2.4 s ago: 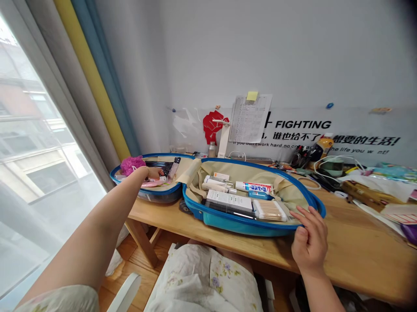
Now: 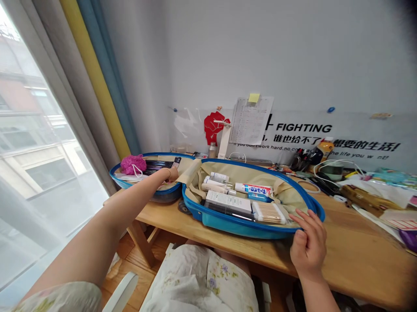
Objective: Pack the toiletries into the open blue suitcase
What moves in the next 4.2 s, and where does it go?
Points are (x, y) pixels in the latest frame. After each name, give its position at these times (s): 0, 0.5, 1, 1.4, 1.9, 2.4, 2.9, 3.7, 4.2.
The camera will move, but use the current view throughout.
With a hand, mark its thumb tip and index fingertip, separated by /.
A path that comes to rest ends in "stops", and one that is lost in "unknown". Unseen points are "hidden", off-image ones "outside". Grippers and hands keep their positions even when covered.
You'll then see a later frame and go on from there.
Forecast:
pink oval sponge: (153, 183) (153, 183) (153, 183) (153, 183) (153, 183) hidden hidden (222, 203) (216, 202)

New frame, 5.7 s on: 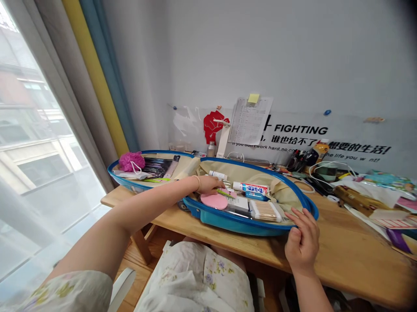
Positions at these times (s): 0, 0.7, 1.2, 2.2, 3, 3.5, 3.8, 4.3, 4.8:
slim pink packet: hidden (161, 174) (163, 175) (166, 176) (226, 195) stops
slim green packet: (158, 179) (158, 179) (158, 179) (158, 179) (158, 179) (158, 179) (158, 179) (158, 179) (167, 168)
left hand: (217, 193)/(224, 189) (164, 171)/(167, 172) (158, 184)/(161, 180) (163, 179)/(162, 178) (216, 196)/(221, 190) (212, 193)/(213, 195) (199, 162)/(202, 163) (158, 183)/(164, 179) (166, 171)/(164, 171)

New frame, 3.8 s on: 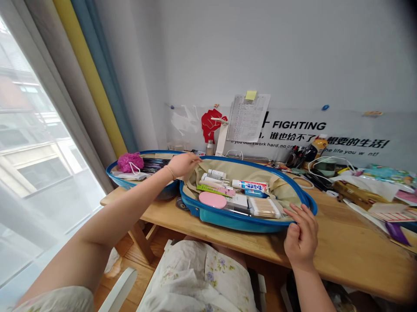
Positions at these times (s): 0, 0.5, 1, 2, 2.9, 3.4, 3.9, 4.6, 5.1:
slim green packet: (160, 180) (160, 180) (165, 167) (224, 191) (215, 187) stops
magenta bath pouf: (130, 163) (130, 163) (130, 163) (130, 163) (130, 163) (140, 153) (150, 143) (270, 182) (273, 184)
left hand: (198, 161)/(201, 162) (158, 183)/(163, 179) (164, 170)/(163, 171) (217, 188)/(221, 185) (167, 153)/(166, 145) unknown

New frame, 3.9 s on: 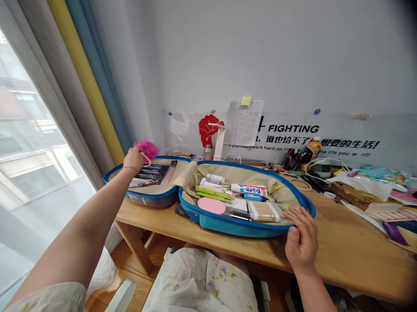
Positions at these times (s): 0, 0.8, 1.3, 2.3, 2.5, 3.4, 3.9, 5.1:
magenta bath pouf: (147, 150) (267, 186) stops
white flat packet: (137, 182) (137, 182) (137, 182) (119, 182) (136, 170) (244, 187) (241, 190) (241, 190)
dark toothbrush multipack: (156, 172) (156, 172) (156, 172) (156, 172) (156, 172) (156, 172) (156, 172) (166, 155)
left hand: (144, 154)/(145, 151) (255, 190)/(263, 182) (262, 196)/(271, 191) (151, 178)/(148, 175) (148, 166)/(145, 166) (246, 198)/(252, 190) (224, 171)/(229, 166) (157, 163)/(163, 150)

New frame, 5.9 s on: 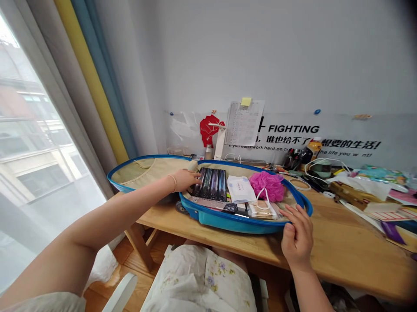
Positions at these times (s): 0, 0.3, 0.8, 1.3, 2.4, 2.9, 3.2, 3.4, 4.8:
open blue suitcase: (210, 196) (210, 196) (210, 196) (207, 195) (254, 201) (257, 200) stops
dark toothbrush multipack: (210, 188) (212, 188) (211, 188) (211, 188) (211, 188) (264, 195) hidden hidden (187, 175)
left hand: (193, 189)/(205, 184) (216, 196)/(217, 184) (173, 183)/(178, 178) (156, 194)/(160, 196) (219, 211)/(222, 207) (173, 197)/(177, 188) (162, 194)/(166, 186) (162, 194)/(166, 187) (173, 200)/(178, 191)
right hand: (288, 224)/(279, 212) (287, 224)/(279, 211) (288, 224)/(279, 211) (249, 223)/(248, 215) (302, 209)/(302, 211) (274, 198)/(284, 197) unknown

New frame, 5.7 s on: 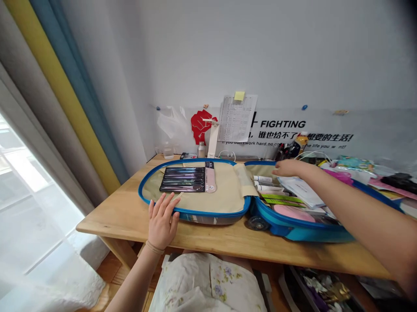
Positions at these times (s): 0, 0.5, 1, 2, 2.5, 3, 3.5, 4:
slim pink packet: hidden hidden hidden hidden hidden hidden (276, 190) (210, 189)
white flat packet: (302, 190) (295, 185) (256, 154) (170, 197) stops
right hand: (270, 173)/(275, 171) (293, 193)/(295, 183) (260, 163)/(261, 152) (182, 185)/(176, 181) (269, 167)/(269, 171) (287, 201)/(281, 197) (287, 196)/(286, 195) (226, 188)/(214, 187)

